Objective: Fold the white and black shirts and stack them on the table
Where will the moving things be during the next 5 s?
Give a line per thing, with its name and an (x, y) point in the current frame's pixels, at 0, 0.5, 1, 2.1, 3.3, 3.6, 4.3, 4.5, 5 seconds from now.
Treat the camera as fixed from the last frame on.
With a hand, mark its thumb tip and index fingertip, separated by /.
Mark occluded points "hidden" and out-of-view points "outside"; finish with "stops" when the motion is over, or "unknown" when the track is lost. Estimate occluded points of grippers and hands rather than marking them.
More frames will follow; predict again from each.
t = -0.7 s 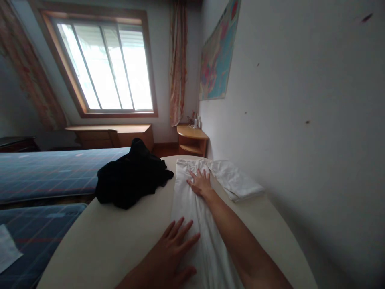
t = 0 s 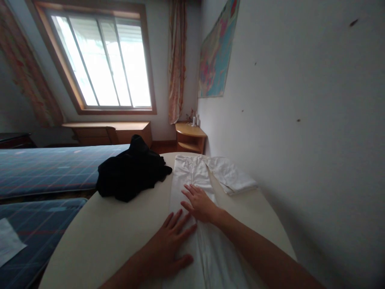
white shirt: (200, 231) (199, 230) (197, 226) (201, 226) (197, 241) (199, 247) (198, 245) (197, 240) (194, 223)
left hand: (188, 262)/(198, 226) outside/(204, 275) outside (175, 231)/(185, 228) outside (181, 273)/(189, 267) (181, 251)/(185, 249) (180, 225)/(183, 219) (181, 191)/(186, 185)
right hand: (181, 203)/(181, 191) outside/(201, 262) outside/(209, 287) (225, 236)/(220, 238) outside (219, 278)/(215, 273) (217, 256)/(214, 250) (213, 226)/(212, 227) (205, 193)/(200, 185)

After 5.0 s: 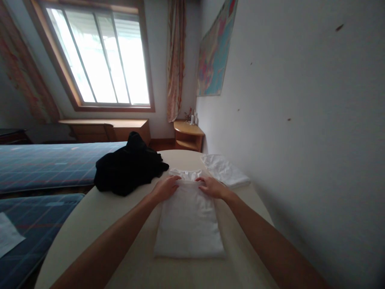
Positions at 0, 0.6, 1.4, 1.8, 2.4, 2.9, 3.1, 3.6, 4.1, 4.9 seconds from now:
white shirt: (189, 215) (190, 214) (189, 237) (188, 235) (187, 221) (188, 223) (188, 223) (188, 222) (188, 223) (188, 208)
left hand: (177, 185)/(181, 180) (180, 232)/(189, 210) (176, 206)/(179, 195) (174, 206)/(174, 201) (173, 175)/(174, 171) (170, 178)/(171, 176) (169, 179)/(170, 177) (179, 187)/(178, 179) (172, 184)/(170, 180) (171, 186)/(171, 183)
right hand: (200, 187)/(195, 181) (198, 270)/(193, 253) (198, 209)/(197, 200) (200, 208)/(200, 203) (199, 177)/(197, 173) (198, 179)/(197, 175) (197, 178)/(197, 176) (187, 186)/(189, 178) (196, 184)/(198, 181) (204, 183)/(202, 177)

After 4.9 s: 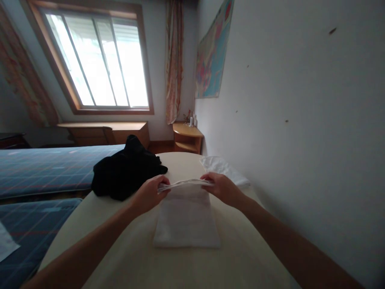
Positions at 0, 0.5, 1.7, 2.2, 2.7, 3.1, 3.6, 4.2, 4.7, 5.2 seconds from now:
white shirt: (186, 213) (186, 223) (187, 219) (186, 220) (185, 220) (184, 224) (190, 234) (196, 213) (202, 201) (207, 172)
left hand: (169, 190)/(169, 187) (157, 236)/(167, 232) (197, 247)/(205, 239) (198, 250)/(207, 245) (182, 230)/(182, 204) (182, 235)/(180, 206) (180, 226)/(185, 204) (195, 251)/(200, 221) (186, 225)/(187, 207) (185, 225)/(186, 209)
right hand: (202, 187)/(201, 181) (207, 230)/(201, 223) (207, 206)/(200, 199) (211, 203)/(200, 200) (192, 224)/(185, 201) (187, 258)/(180, 220) (184, 204)/(190, 201) (201, 193)/(204, 193) (204, 184)/(205, 180) (207, 159)/(207, 156)

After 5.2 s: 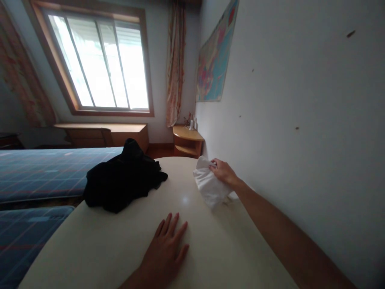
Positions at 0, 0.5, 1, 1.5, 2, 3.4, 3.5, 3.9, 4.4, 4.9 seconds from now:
white shirt: (212, 184) (225, 178) (223, 178) (236, 188) stops
black T-shirt with pink lettering: (125, 177) (125, 177) (125, 177) (125, 177) (125, 177) (165, 197) (166, 199) (166, 201) (184, 214) (183, 236)
left hand: (187, 244)/(188, 223) (187, 245)/(188, 223) (187, 245)/(187, 223) (186, 245)/(188, 223) (180, 237)/(183, 217) (171, 221)/(178, 206) (158, 207)/(158, 189) (141, 205)/(143, 191) (173, 236)/(186, 221) (153, 210)/(170, 208)
right hand: (210, 167)/(210, 164) (227, 164)/(229, 160) (222, 168)/(223, 166) (212, 186)/(216, 176) (192, 222)/(195, 205) (193, 222)/(191, 217) (194, 221)/(192, 218) (194, 228)/(191, 216) (198, 230)/(183, 216) (199, 227)/(199, 229)

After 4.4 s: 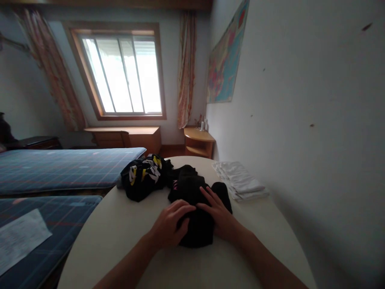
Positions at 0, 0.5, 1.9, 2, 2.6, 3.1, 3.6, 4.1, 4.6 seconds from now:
black T-shirt with pink lettering: (196, 205) (195, 224) (190, 216) (190, 214) (193, 222) (192, 230) (192, 250) (191, 258) (191, 258)
left hand: (186, 220)/(198, 209) (170, 196)/(183, 198) (169, 187)/(170, 194) (167, 187)/(169, 186) (164, 193)/(169, 189) (174, 206)/(178, 199) (178, 204)/(179, 204) (186, 213)/(190, 214) (182, 206)/(187, 204)
right hand: (209, 220)/(195, 206) (209, 214)/(209, 217) (231, 186)/(225, 182) (223, 193)/(223, 179) (234, 188)/(238, 173) (215, 224)/(211, 200) (217, 207)/(219, 203) (206, 215)/(207, 215) (207, 213)/(202, 209)

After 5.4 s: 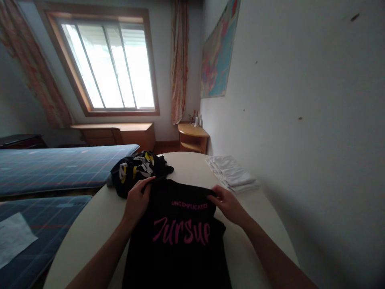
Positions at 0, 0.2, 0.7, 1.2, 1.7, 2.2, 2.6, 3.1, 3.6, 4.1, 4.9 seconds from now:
black T-shirt with pink lettering: (179, 237) (182, 237) (183, 238) (183, 239) (183, 238) (184, 236) (185, 236) (186, 238) (186, 241) (186, 243) (185, 237)
left hand: (152, 183)/(156, 178) (152, 183)/(157, 178) (152, 188)/(160, 184) (166, 195)/(167, 192) (163, 190)/(163, 187) (156, 184)/(158, 184) (163, 189)/(159, 184) (170, 202)/(172, 203) (172, 218)/(173, 218) (179, 221)/(177, 225) (160, 188)/(159, 186)
right hand: (206, 197)/(208, 198) (210, 194)/(207, 193) (205, 200)/(207, 201) (209, 200)/(205, 203) (202, 200)/(201, 201) (219, 185)/(219, 186) (227, 180)/(225, 181) (229, 180)/(226, 178) (221, 189)/(218, 182) (199, 205)/(193, 198) (217, 191)/(212, 183)

